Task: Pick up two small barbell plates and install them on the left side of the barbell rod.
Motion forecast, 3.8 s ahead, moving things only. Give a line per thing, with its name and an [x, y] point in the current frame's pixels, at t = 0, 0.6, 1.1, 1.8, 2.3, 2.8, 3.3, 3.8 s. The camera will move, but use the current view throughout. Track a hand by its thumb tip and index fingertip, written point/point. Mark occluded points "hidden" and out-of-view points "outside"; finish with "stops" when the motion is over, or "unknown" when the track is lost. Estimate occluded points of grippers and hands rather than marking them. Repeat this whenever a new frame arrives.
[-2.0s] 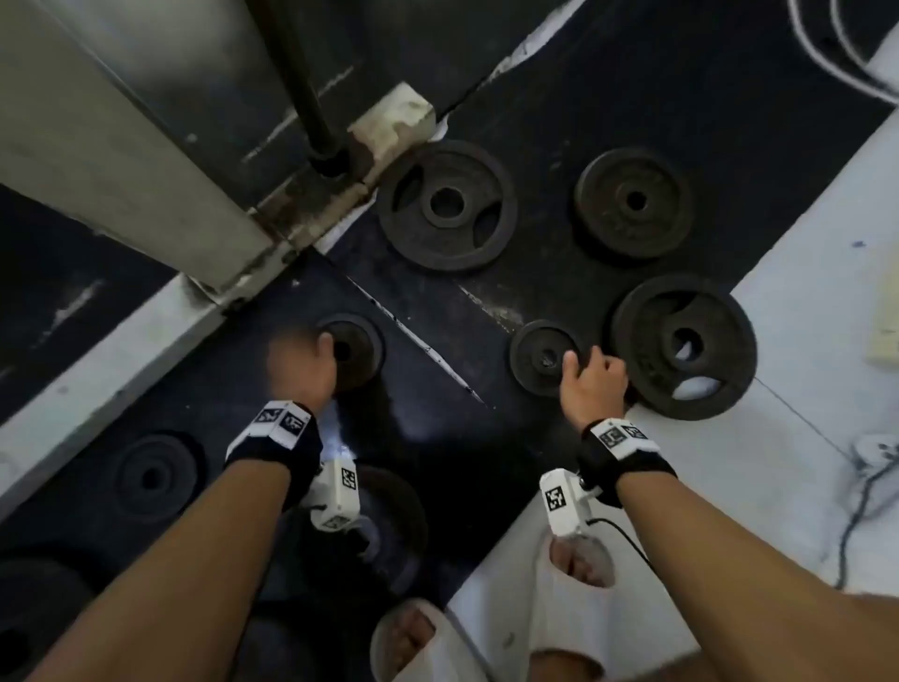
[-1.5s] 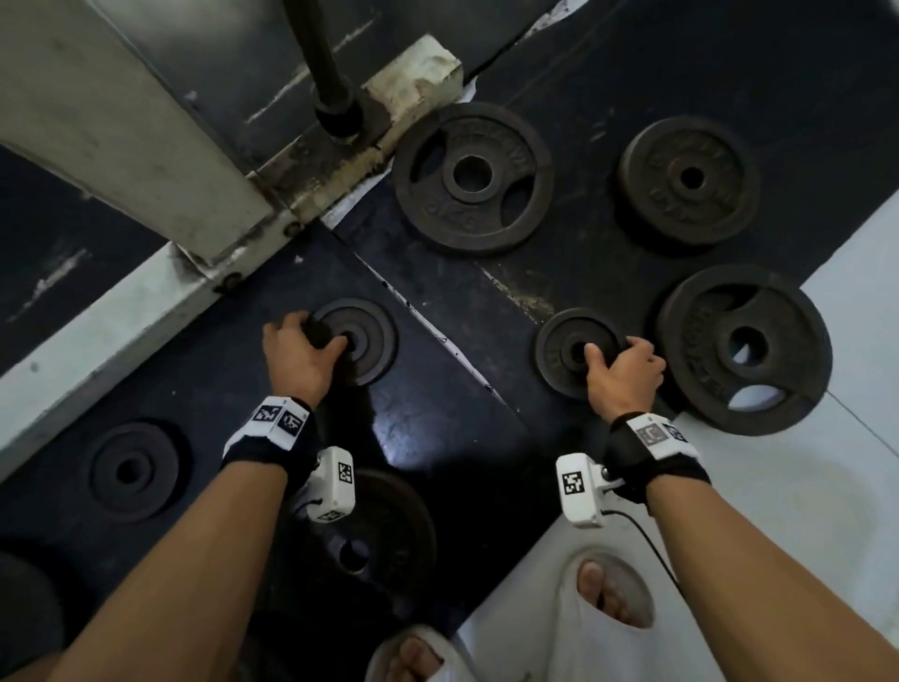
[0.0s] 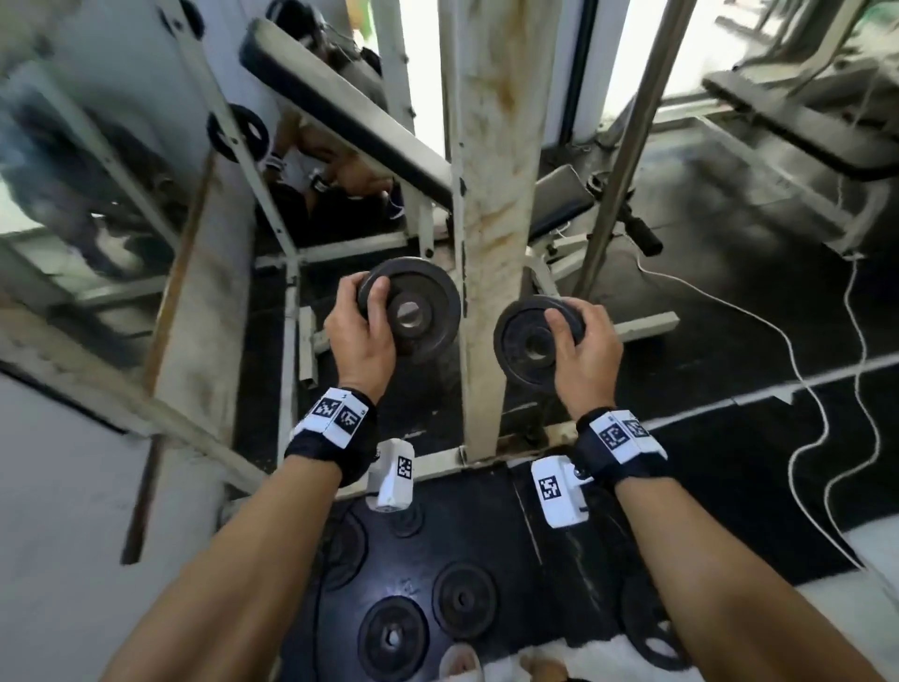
small black weight plate: [409, 309] [18, 386] outside outside outside outside outside outside
small black weight plate: [538, 343] [265, 272] outside outside outside outside outside outside
left hand: [375, 280]/[375, 282] outside outside outside outside outside outside outside
right hand: [552, 311]/[556, 310] [258, 220]/[271, 223] outside outside outside outside outside outside/[0, 306]

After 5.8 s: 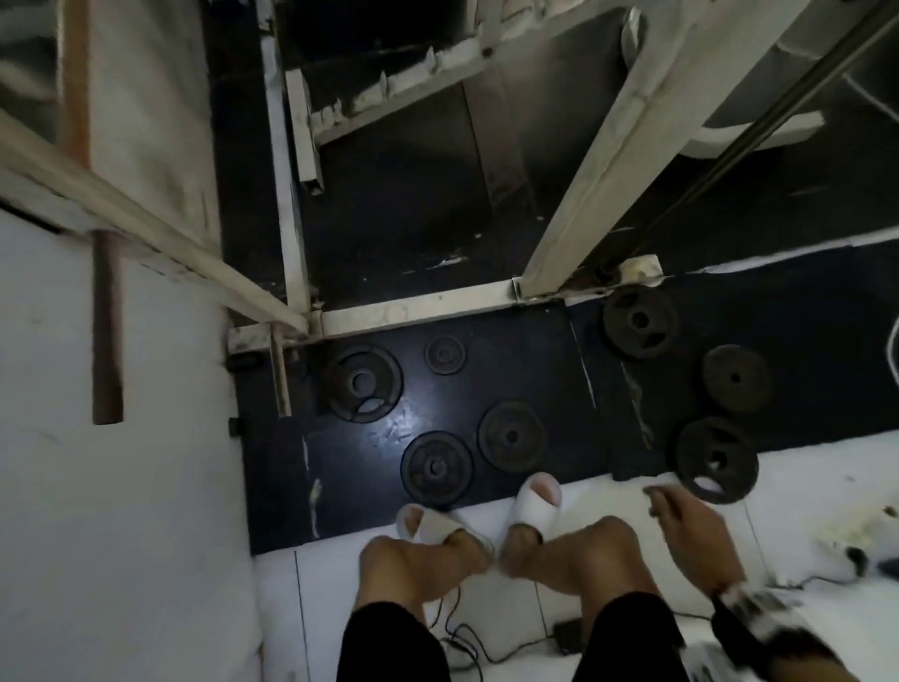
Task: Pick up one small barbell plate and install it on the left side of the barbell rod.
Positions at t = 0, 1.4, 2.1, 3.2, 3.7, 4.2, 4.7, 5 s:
small black weight plate: [445, 354] hidden hidden hidden outside outside outside outside

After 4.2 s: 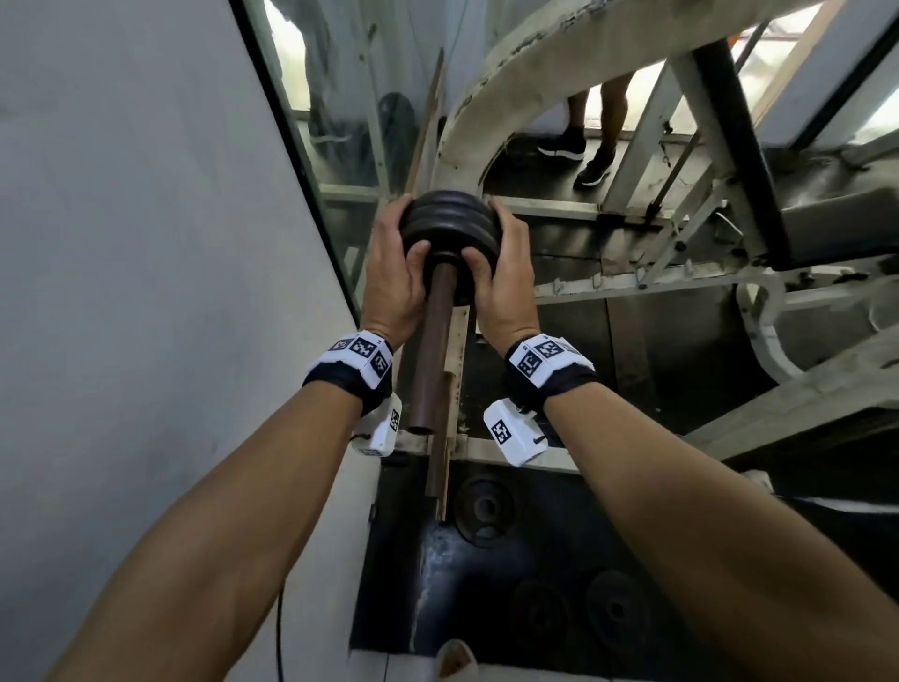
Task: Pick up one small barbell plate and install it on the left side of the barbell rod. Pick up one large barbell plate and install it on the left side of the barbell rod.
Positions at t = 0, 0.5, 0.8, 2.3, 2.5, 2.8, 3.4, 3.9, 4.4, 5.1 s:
large solid black weight plate: [541, 616] [541, 616] [541, 616] [537, 615] [536, 611] [533, 601] [490, 549] [454, 531] [426, 502] [434, 500]
left hand: [422, 233]/[407, 204] [404, 291]/[393, 262] [442, 492]/[455, 498] [522, 610]/[507, 604] [524, 604]/[512, 604] [514, 585]/[510, 589] [458, 543]/[454, 540] [412, 540]/[404, 530] [381, 506]/[380, 503] [396, 514]/[387, 491]
right hand: [469, 242]/[493, 208] [504, 304]/[513, 261] [644, 482]/[628, 469] [558, 612]/[576, 617] [557, 605]/[571, 611] [557, 591]/[561, 596] [511, 527]/[514, 530] [484, 517]/[486, 508] [459, 493]/[464, 479] [464, 504]/[473, 480]

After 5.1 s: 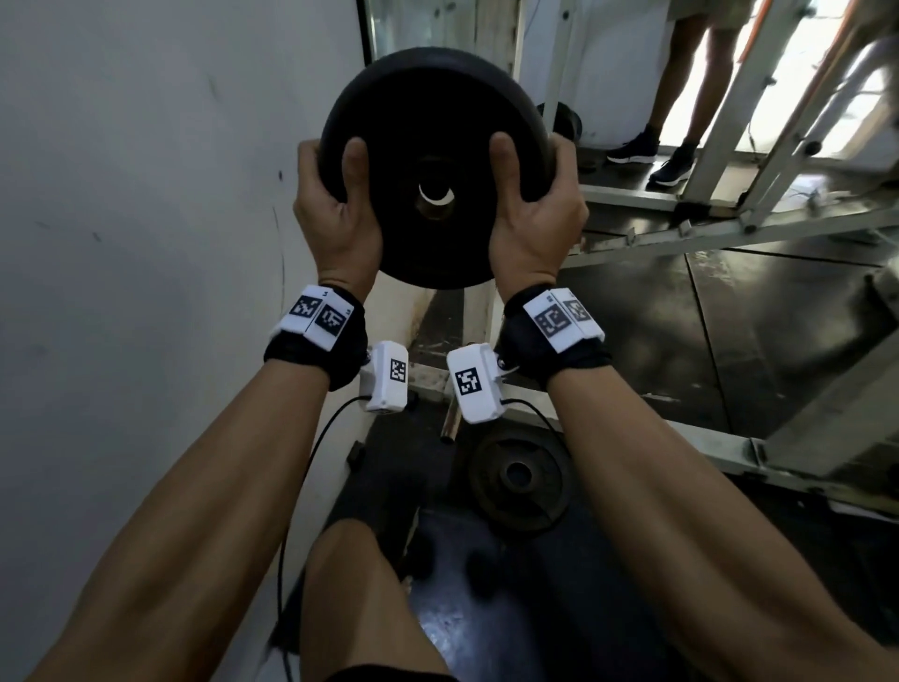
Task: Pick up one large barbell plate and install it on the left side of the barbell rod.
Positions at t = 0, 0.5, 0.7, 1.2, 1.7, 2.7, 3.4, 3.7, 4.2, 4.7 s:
large solid black weight plate: [435, 176] [461, 128] [472, 113] [484, 87] [505, 92] stops
large solid black weight plate: hidden hidden hidden hidden hidden [758, 677] [704, 670] [691, 591] [680, 377] [562, 271]
left hand: [354, 143]/[353, 165] [391, 110]/[389, 128] [421, 97]/[412, 111] [435, 76]/[434, 93] [446, 152]/[447, 178] [723, 640]/[690, 596] [682, 609]/[658, 614] [661, 535]/[641, 550] [623, 333]/[605, 350] [479, 236]/[467, 258]
right hand: [495, 140]/[516, 149] [519, 117]/[532, 126] [523, 106]/[540, 118] [532, 89]/[549, 101] [540, 166]/[555, 164] outside outside [755, 604]/[754, 616] [747, 361]/[746, 369] [621, 229]/[624, 223]

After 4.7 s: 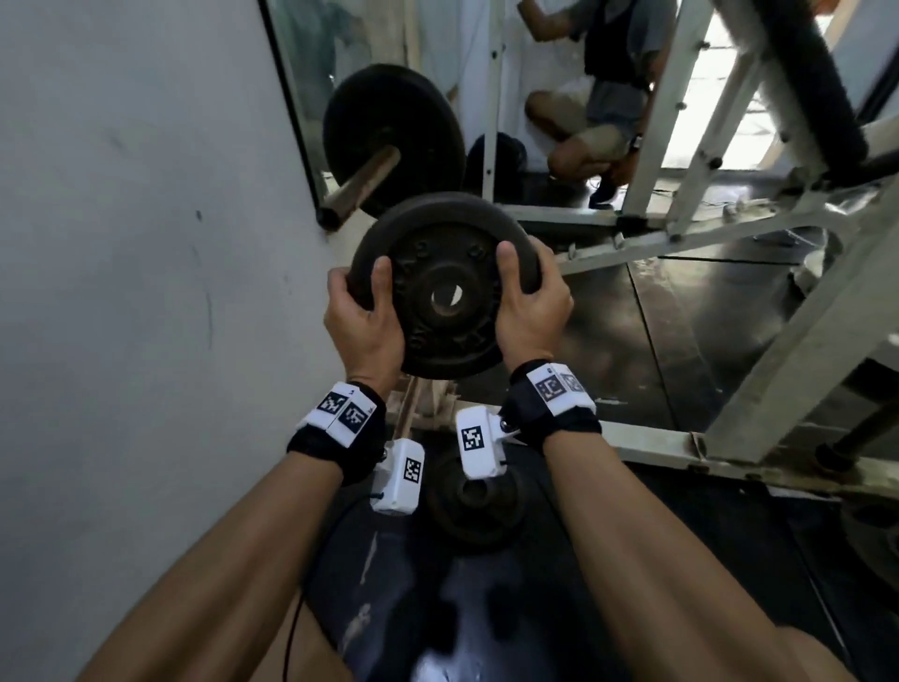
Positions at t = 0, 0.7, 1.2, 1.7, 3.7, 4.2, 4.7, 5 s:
large solid black weight plate: [447, 288] [320, 226] [336, 202] [377, 166] hidden hidden hidden hidden
left hand: [378, 261]/[372, 282] [229, 209]/[242, 227] [257, 177]/[266, 198] [325, 148]/[312, 142] unknown
right hand: [505, 246]/[511, 242] [372, 183]/[385, 174] [388, 164]/[402, 157] [417, 137]/[455, 125] unknown

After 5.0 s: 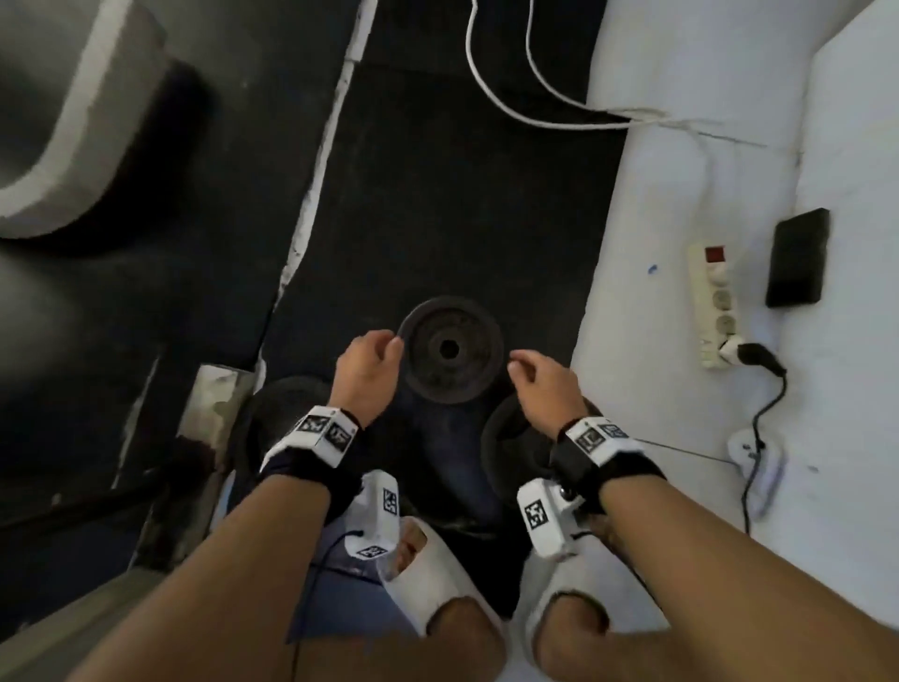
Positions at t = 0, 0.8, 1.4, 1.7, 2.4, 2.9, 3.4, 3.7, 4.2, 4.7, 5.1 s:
large solid black weight plate: [449, 349] [445, 354] [424, 376] [149, 544] hidden hidden hidden hidden hidden hidden hidden
left hand: [397, 340]/[394, 345] [408, 333]/[403, 343] [369, 348]/[377, 361] outside/[1, 472] unknown
right hand: [512, 365]/[510, 356] [475, 328]/[485, 326] [461, 327]/[468, 328] [248, 215]/[331, 225] unknown

